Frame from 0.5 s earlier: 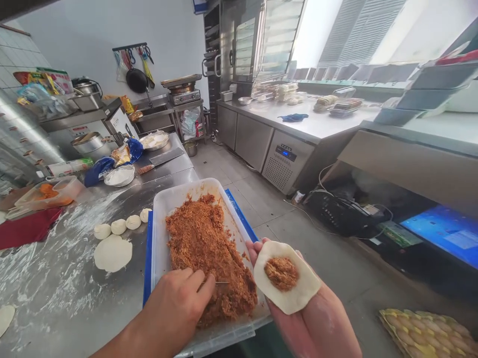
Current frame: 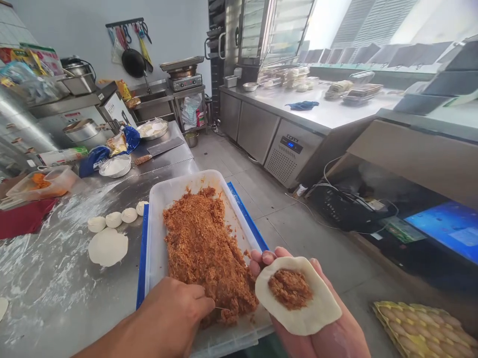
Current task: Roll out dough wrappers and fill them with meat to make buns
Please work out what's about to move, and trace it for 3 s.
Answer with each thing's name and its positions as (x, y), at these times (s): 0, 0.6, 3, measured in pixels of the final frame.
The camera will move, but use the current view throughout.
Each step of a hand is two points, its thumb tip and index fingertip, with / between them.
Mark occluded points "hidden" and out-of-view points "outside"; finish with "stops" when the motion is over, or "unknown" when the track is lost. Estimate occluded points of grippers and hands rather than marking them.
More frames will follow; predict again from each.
metal filling spatula: (216, 307) (210, 285) (201, 282)
left hand: (198, 319)/(208, 319) (181, 292)/(207, 287) (165, 308)/(193, 282)
right hand: (309, 258)/(282, 253) (310, 259)/(280, 254) (293, 260)/(270, 246)

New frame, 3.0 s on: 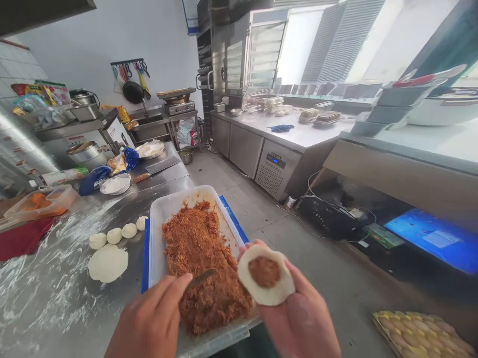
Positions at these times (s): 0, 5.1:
metal filling spatula: (199, 279) outside
round dough wrapper with meat filling: (265, 274) outside
left hand: (170, 304)/(192, 279) outside
right hand: (265, 254)/(250, 246) outside

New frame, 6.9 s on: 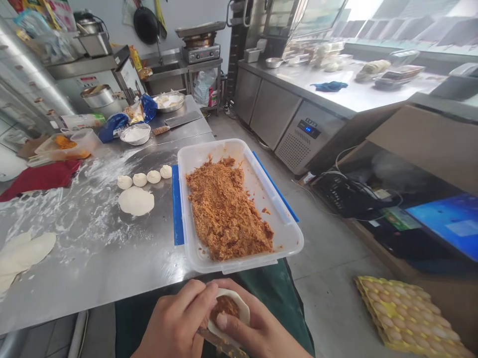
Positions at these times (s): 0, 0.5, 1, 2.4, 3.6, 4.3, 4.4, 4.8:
metal filling spatula: (220, 344) (225, 350) (226, 353) (233, 349) (235, 350) (232, 353) (239, 350) (226, 355)
round dough wrapper with meat filling: (228, 311) (228, 316) (228, 322) (226, 313) (230, 319) (231, 319) (231, 318) (230, 322)
left hand: (209, 309)/(221, 295) (211, 315)/(224, 301) (215, 316)/(221, 323) (216, 315)/(228, 301) (215, 316)/(229, 309) (215, 316)/(230, 304) (214, 316)/(232, 297) (216, 320)/(227, 299)
right hand: (224, 317)/(211, 298) (214, 311)/(213, 312) (216, 313)/(214, 317) (224, 303)/(213, 305) (226, 278)/(218, 310) (225, 278)/(218, 311) unknown

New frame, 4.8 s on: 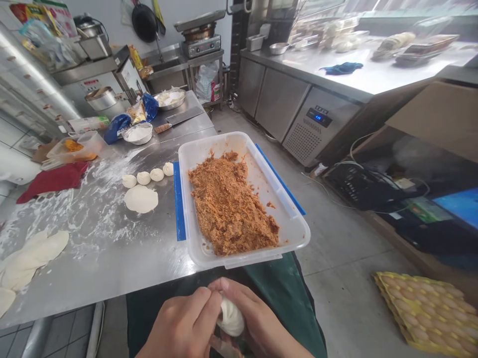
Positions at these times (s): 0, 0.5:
round dough wrapper with meat filling: (230, 316) (224, 308)

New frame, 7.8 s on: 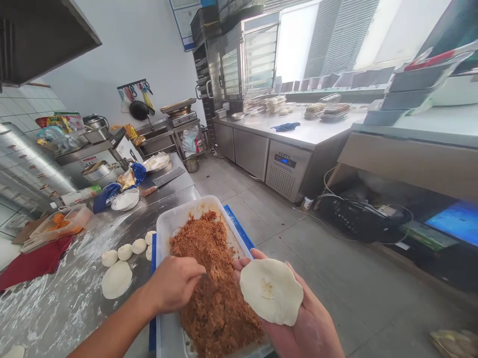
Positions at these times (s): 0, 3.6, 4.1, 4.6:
metal filling spatula: (202, 273) hidden (192, 279) (200, 274)
round dough wrapper: (270, 290) (229, 303) (288, 281) (267, 288)
right hand: (286, 258)/(254, 251) (247, 269)/(224, 262) (297, 267)/(276, 247) (275, 259)/(254, 253)

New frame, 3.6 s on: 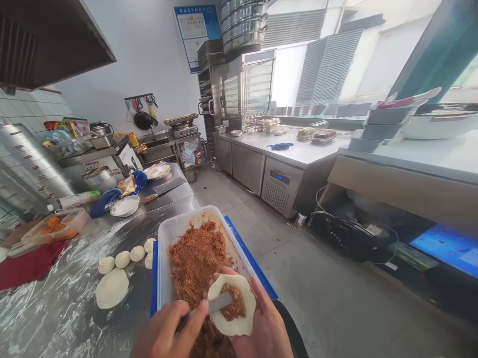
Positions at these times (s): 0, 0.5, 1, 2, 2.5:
metal filling spatula: hidden (193, 285) (200, 281) (215, 285) hidden
round dough wrapper: (232, 304) (284, 286) (265, 292) (237, 293) (237, 296)
right hand: (248, 272)/(226, 267) (291, 272)/(272, 254) (272, 264)/(253, 259) (254, 264)/(235, 261) (256, 271)/(236, 264)

